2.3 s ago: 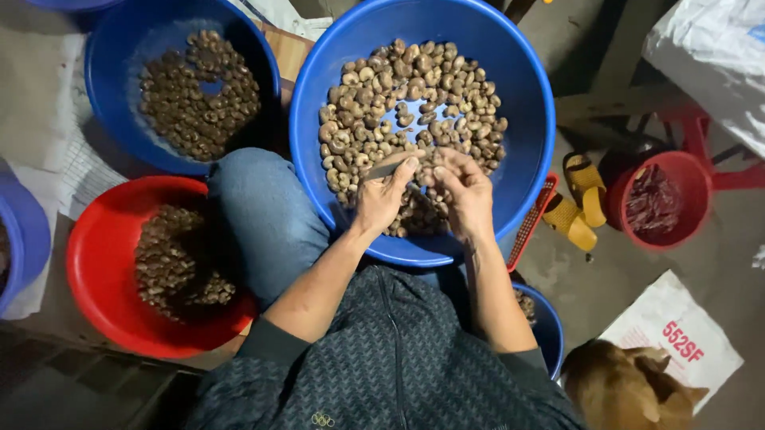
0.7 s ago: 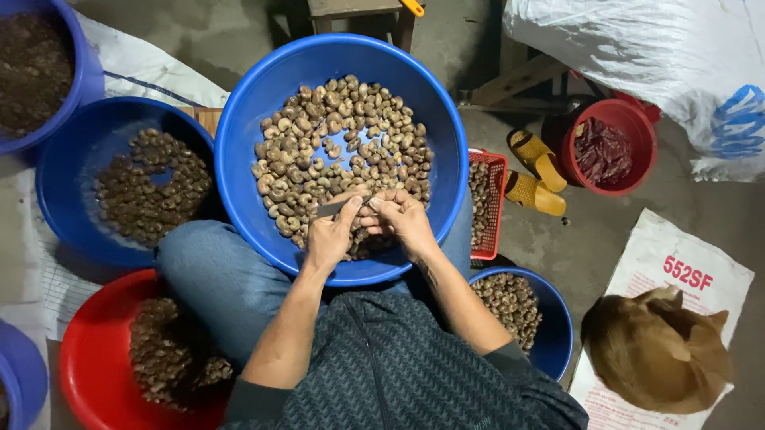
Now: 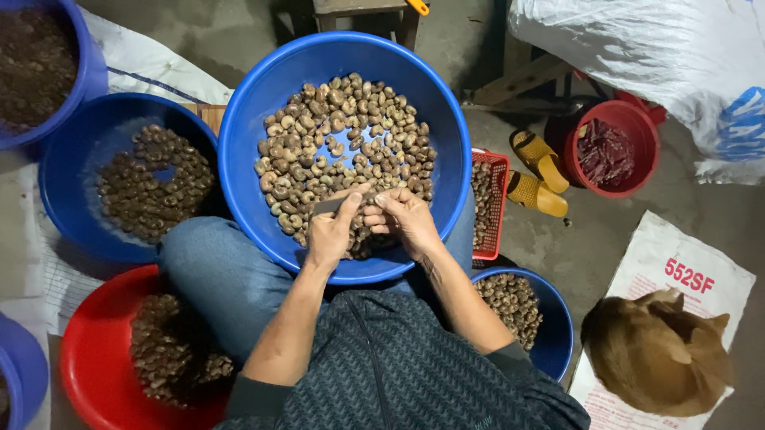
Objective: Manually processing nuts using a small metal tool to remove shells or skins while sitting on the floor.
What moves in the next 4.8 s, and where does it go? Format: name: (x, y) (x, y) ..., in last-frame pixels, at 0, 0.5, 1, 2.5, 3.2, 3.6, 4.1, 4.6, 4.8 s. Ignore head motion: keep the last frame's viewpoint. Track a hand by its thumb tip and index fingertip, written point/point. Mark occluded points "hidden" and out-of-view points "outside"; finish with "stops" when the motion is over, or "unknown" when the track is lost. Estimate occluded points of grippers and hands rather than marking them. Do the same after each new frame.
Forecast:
right hand: (379, 198)/(381, 200) (380, 202)/(377, 188) (383, 200)/(377, 185) (382, 202)/(374, 186) (384, 202)/(375, 189) (385, 201)/(377, 188) (385, 199)/(380, 191) (383, 199)/(381, 197) (384, 199)/(382, 198)

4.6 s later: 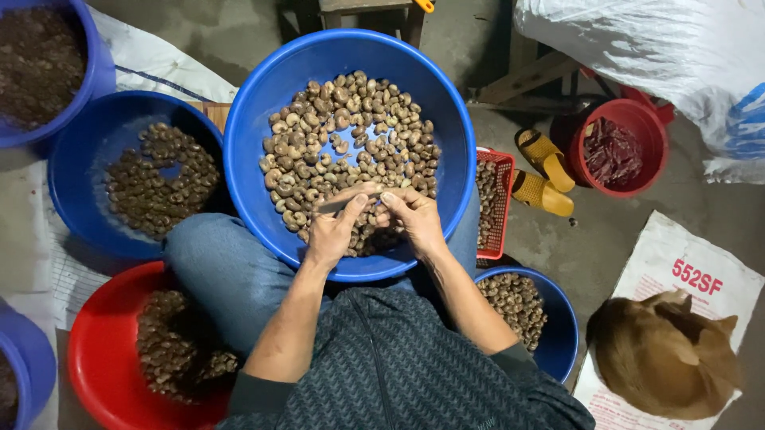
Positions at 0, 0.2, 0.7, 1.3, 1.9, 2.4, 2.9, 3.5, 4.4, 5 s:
small flat metal blade: (336, 205) (335, 205) (327, 202) (312, 202) (313, 197) (322, 193) (325, 192) (316, 188) (343, 196) (340, 197)
brown cashew nut: hidden hidden hidden hidden hidden hidden hidden (366, 148) (377, 187) (375, 190)
left hand: (363, 195)/(371, 189) (364, 195)/(373, 189) (354, 191)/(360, 183) (325, 186)/(335, 180) (322, 177)/(340, 173) (336, 179)/(348, 172) (338, 181)/(346, 172) (328, 174)/(338, 165) (362, 185)/(369, 181) (362, 186)/(368, 181)
right hand: (386, 197)/(384, 195) (387, 198)/(385, 196) (392, 196)/(392, 195) (509, 287)/(520, 288) (407, 135)/(400, 110) (382, 125)/(379, 120) (372, 142)/(375, 136) (367, 163)/(373, 151) (385, 186)/(380, 179) (383, 193)/(382, 181)

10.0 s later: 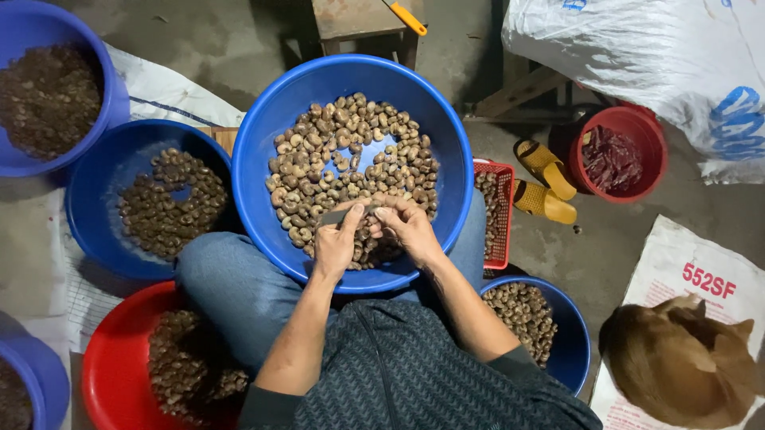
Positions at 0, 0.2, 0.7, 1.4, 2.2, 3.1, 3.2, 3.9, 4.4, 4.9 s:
small flat metal blade: (336, 216) (340, 218) (336, 217) (340, 220) (335, 217) (325, 214) (322, 213) (324, 214) (311, 210) (311, 212)
brown cashew nut: (374, 210) (379, 209) (377, 211) (383, 213) (379, 211) (391, 206) (419, 204) hidden hidden hidden
left hand: (360, 207)/(369, 204) (363, 210)/(370, 207) (358, 207)/(367, 202) (363, 208)/(373, 204) (359, 208)/(369, 203) (343, 202)/(355, 198) (340, 202)/(351, 198) (344, 202)/(350, 195) (327, 197)/(334, 190) (328, 198)/(334, 191)
right hand: (382, 211)/(378, 198) (384, 210)/(380, 198) (380, 213)/(379, 200) (383, 214)/(380, 201) (384, 217)/(380, 203) (394, 214)/(392, 197) (419, 209)/(419, 192) (524, 308)/(548, 306) (410, 154)/(410, 131) (355, 174)/(352, 160)

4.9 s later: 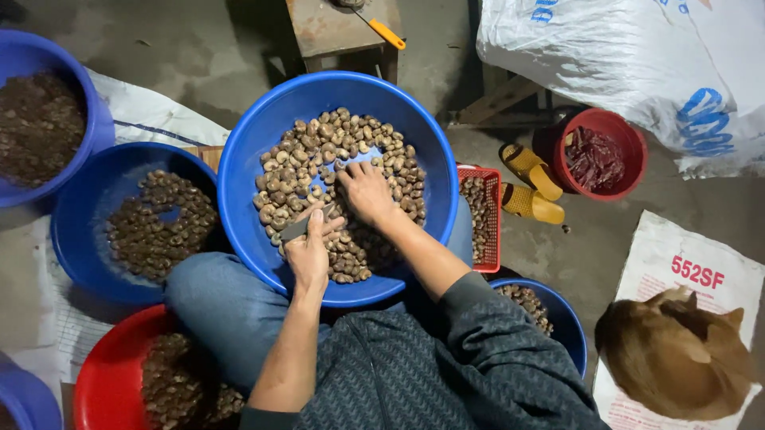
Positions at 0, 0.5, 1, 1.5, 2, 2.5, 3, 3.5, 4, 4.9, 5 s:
small flat metal blade: (300, 227) (300, 227) (299, 225) (316, 229) (317, 228) (313, 226) (307, 226) (311, 227) stops
left hand: (316, 212)/(322, 205) (314, 214)/(320, 205) (315, 213)/(321, 204) (333, 213)/(340, 205) (339, 216)/(347, 207) (331, 215)/(340, 206) (327, 213)/(337, 204) (328, 217)/(337, 206) (330, 217)/(338, 206) (332, 217)/(339, 207) (336, 217)/(341, 209)
right hand: (343, 187)/(340, 174) (345, 190)/(346, 187) (345, 192)/(345, 188) (352, 211)/(352, 200) (359, 210)/(355, 200) (358, 209)/(356, 201) (354, 211)/(353, 203) (353, 211)/(353, 204) (353, 211)/(353, 204) (350, 217)/(350, 205) (348, 221)/(349, 206)

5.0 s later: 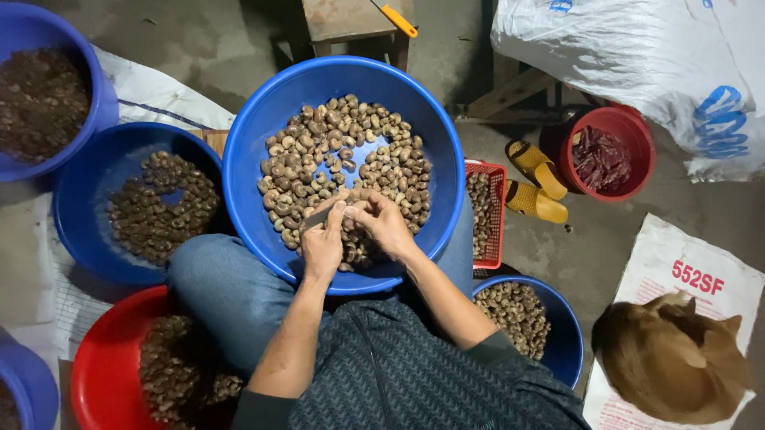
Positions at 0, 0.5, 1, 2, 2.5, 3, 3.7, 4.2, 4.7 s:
small flat metal blade: (319, 217) (313, 216) (310, 219) (299, 214) (294, 218) (271, 213) (283, 209) (290, 213) (295, 219)
left hand: (340, 205)/(345, 198) (336, 203)/(346, 194) (335, 206)/(343, 199) (315, 201)/(327, 192) (309, 205)/(324, 193) (287, 198)/(299, 187) (298, 199)/(307, 190) (312, 202)/(317, 193) (320, 207)/(326, 201)
right hand: (351, 211)/(353, 195) (359, 200)/(352, 193) (356, 205)/(348, 197) (503, 228)/(503, 228) (542, 297)/(554, 291) (464, 208)/(463, 194) (345, 162)/(343, 147) (343, 195)/(344, 180) (338, 212)/(346, 195)

